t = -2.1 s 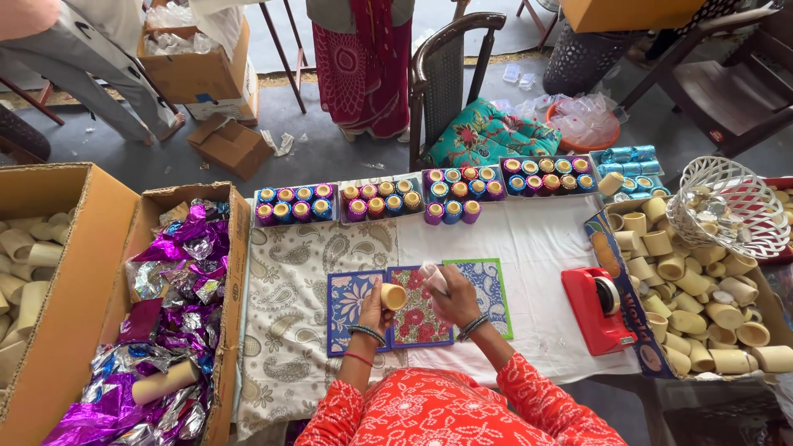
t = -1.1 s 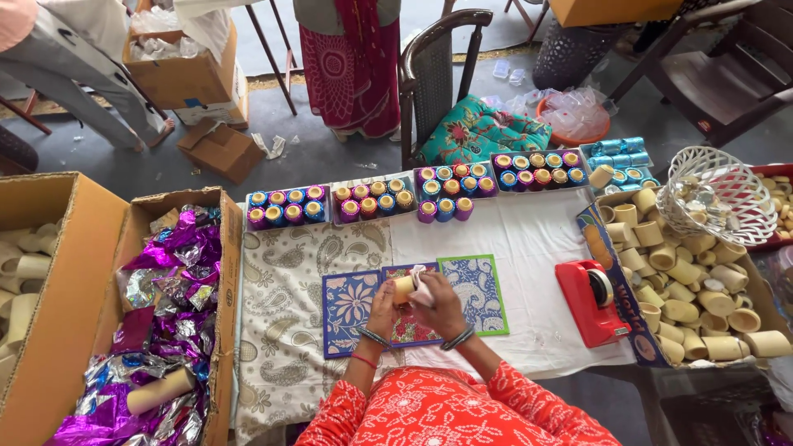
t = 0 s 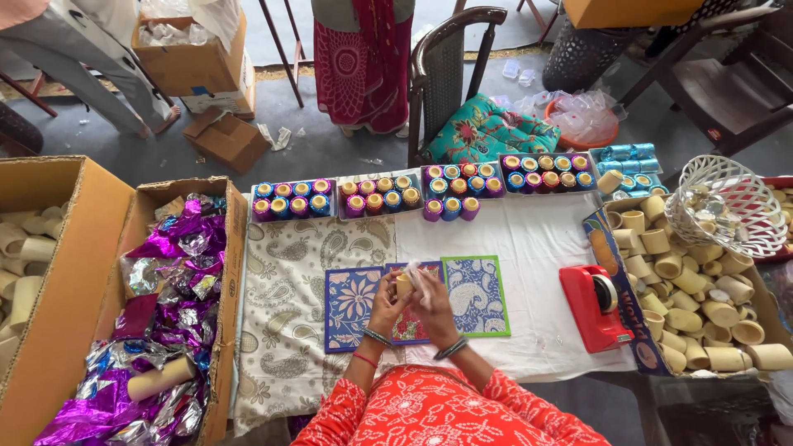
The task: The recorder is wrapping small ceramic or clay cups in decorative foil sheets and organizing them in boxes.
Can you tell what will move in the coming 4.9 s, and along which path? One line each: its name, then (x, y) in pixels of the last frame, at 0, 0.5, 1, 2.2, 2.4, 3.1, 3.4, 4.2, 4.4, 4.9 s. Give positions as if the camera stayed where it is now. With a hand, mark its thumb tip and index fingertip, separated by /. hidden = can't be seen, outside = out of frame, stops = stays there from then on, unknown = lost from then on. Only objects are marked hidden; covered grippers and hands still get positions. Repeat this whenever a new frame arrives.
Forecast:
white wiping cloth: (418, 284) (425, 325) (503, 349) (476, 297) (476, 297) (476, 297) (476, 297) (463, 280) (476, 283) (414, 299)
left hand: (410, 293)/(400, 273) (423, 297)/(407, 273) (417, 287)/(404, 262) (390, 323)/(388, 317) (390, 324)/(389, 318) (391, 323)/(390, 318) (395, 317)/(394, 313) (400, 306)/(414, 295) (396, 303)/(409, 293) (396, 292)/(410, 298)
right hand: (420, 288)/(426, 273) (433, 290)/(419, 294) (508, 324)/(501, 329) (661, 300)/(662, 298) (667, 297)/(666, 293) (646, 289)/(660, 289) (629, 273)/(638, 280) (454, 295)/(460, 269) (468, 296)/(470, 288) (404, 311)/(409, 301)

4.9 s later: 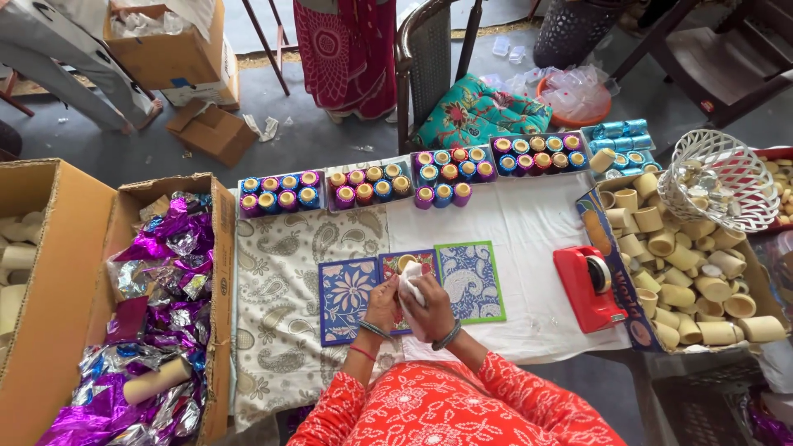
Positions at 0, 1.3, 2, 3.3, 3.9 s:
white wiping cloth: (411, 282) (388, 269) (395, 265) (391, 268) (401, 275)
left hand: (394, 276)/(408, 281) (391, 285)/(397, 282) stops
right hand: (403, 294)/(408, 284) (396, 288)/(392, 268) (397, 279)/(398, 263) (398, 283)/(394, 261) (403, 282)/(401, 267)

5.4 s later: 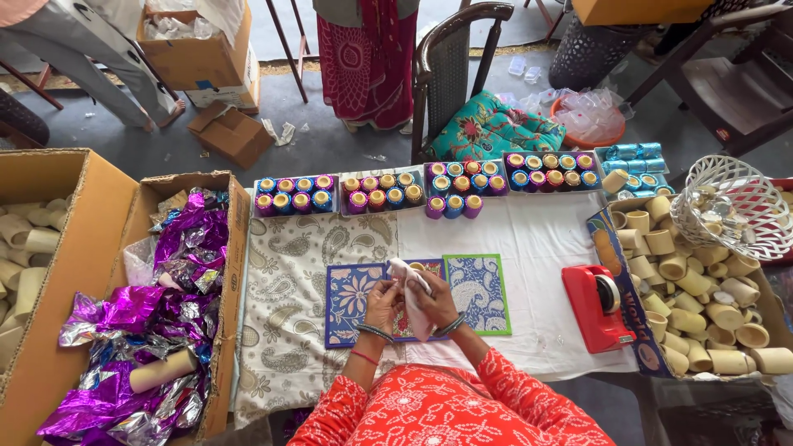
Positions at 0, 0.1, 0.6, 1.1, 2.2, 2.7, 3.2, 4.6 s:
small round beige lid: hidden hidden hidden (399, 278) (417, 306) (468, 273) (461, 272) (459, 268)
white wiping cloth: (413, 291) (413, 292) (414, 292) (424, 290) (521, 289) stops
left hand: (397, 283)/(395, 283) (398, 283)/(396, 282) (401, 284)/(399, 281) (394, 281)/(389, 282) (414, 304)/(410, 302) (393, 313)/(395, 313) (372, 342)/(374, 343) (181, 355)/(193, 351)
right hand: (409, 282)/(409, 276) (412, 277)/(411, 275) (412, 282)/(413, 273) (425, 278)/(428, 272) (422, 306)/(420, 294) (465, 269)/(468, 262) (459, 271)/(463, 259) (429, 293)/(450, 266)

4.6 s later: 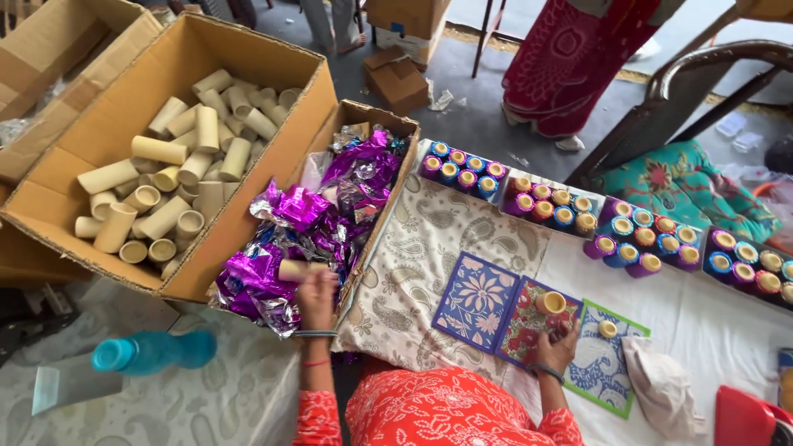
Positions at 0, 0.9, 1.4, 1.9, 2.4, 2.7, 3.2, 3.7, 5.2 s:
blue and silver foil sheet: hidden (340, 272) (346, 278) (351, 281) (365, 272) (366, 275) (370, 280) (399, 288) (490, 299)
left hand: (325, 271)/(332, 272) (334, 256)/(331, 259) (339, 264)/(341, 258) (316, 271)/(326, 259) (355, 281)/(353, 257) (358, 281)/(349, 258) (341, 264)/(354, 245) (332, 264)/(344, 256) (360, 284)/(346, 288)
right hand: (545, 330)/(582, 316) (435, 287)/(434, 274) (355, 271)/(352, 271) (374, 267)/(368, 268) (377, 269)/(369, 267) (371, 275)/(369, 277) (388, 278)/(387, 279) (424, 285)/(423, 291) (507, 308)/(503, 304)

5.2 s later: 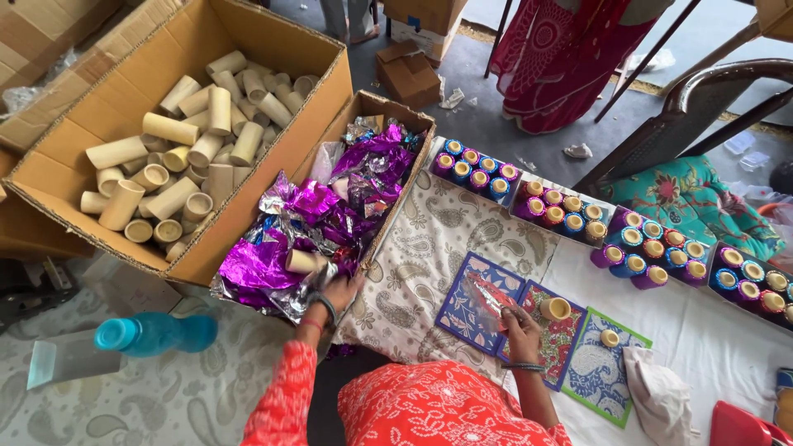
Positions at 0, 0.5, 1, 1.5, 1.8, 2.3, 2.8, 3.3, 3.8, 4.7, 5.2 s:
beige clay cup: (555, 308) (555, 308) (555, 308) (555, 308) (555, 308) (555, 308) (555, 308) (555, 308) (555, 308) (585, 314) (545, 310)
blue and silver foil sheet: (491, 300) (509, 307) (507, 332) (534, 337) (538, 327) (534, 313) (529, 336) (510, 329) (493, 345) (526, 327) (527, 333)
left hand: (360, 279)/(346, 282) (352, 288)/(349, 280) (503, 312)/(504, 285) (515, 317)/(513, 322) (506, 309)/(506, 314) (500, 303)/(500, 312) (511, 308)/(507, 304) (490, 325)/(483, 312) (484, 333)/(483, 329) (523, 312)/(516, 307) (521, 312)/(514, 298)
right hand: (508, 309)/(504, 305) (517, 311)/(516, 308) (551, 332)/(548, 330) (546, 358)/(550, 351) (575, 347)/(569, 340) (535, 348)/(534, 349) (556, 356)/(550, 356) (526, 347)/(526, 344) (518, 348)/(516, 349) (580, 318)/(606, 298) (544, 325)/(549, 302)

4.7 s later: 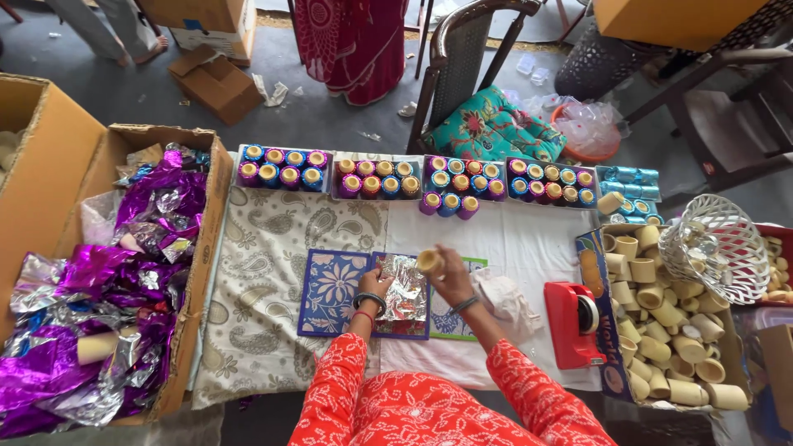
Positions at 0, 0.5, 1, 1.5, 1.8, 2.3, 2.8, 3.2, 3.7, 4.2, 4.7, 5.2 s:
beige clay cup: (429, 261) (404, 268) (406, 274) (404, 279) (405, 272) (405, 273) (403, 270) (407, 271) (403, 267) (409, 270) (404, 270) (396, 271)
blue and silver foil sheet: (401, 289) (402, 294) (406, 303) (407, 306) (407, 298) (406, 295) (407, 290) (412, 283) (403, 268) (408, 271) (404, 271) (395, 273)
left hand: (394, 277)/(388, 274) (391, 278)/(382, 267) (396, 281)/(392, 277) (399, 285)/(393, 279) (400, 280)/(394, 276) (397, 281)/(389, 270) (398, 282)/(404, 267) (398, 281)/(405, 264) (403, 286)/(405, 268) (398, 274)/(401, 272) (399, 276)/(401, 273) (388, 279)/(374, 269)
right hand: (424, 267)/(439, 241) (407, 283)/(402, 261) (412, 281)/(412, 260) (415, 269)/(415, 259) (417, 265)/(416, 261) (410, 280)/(412, 266) (408, 285)/(412, 271) (405, 307)/(405, 291) (410, 277)/(411, 271) (408, 276)/(410, 269) (404, 276)/(408, 257) (404, 278)/(404, 266)

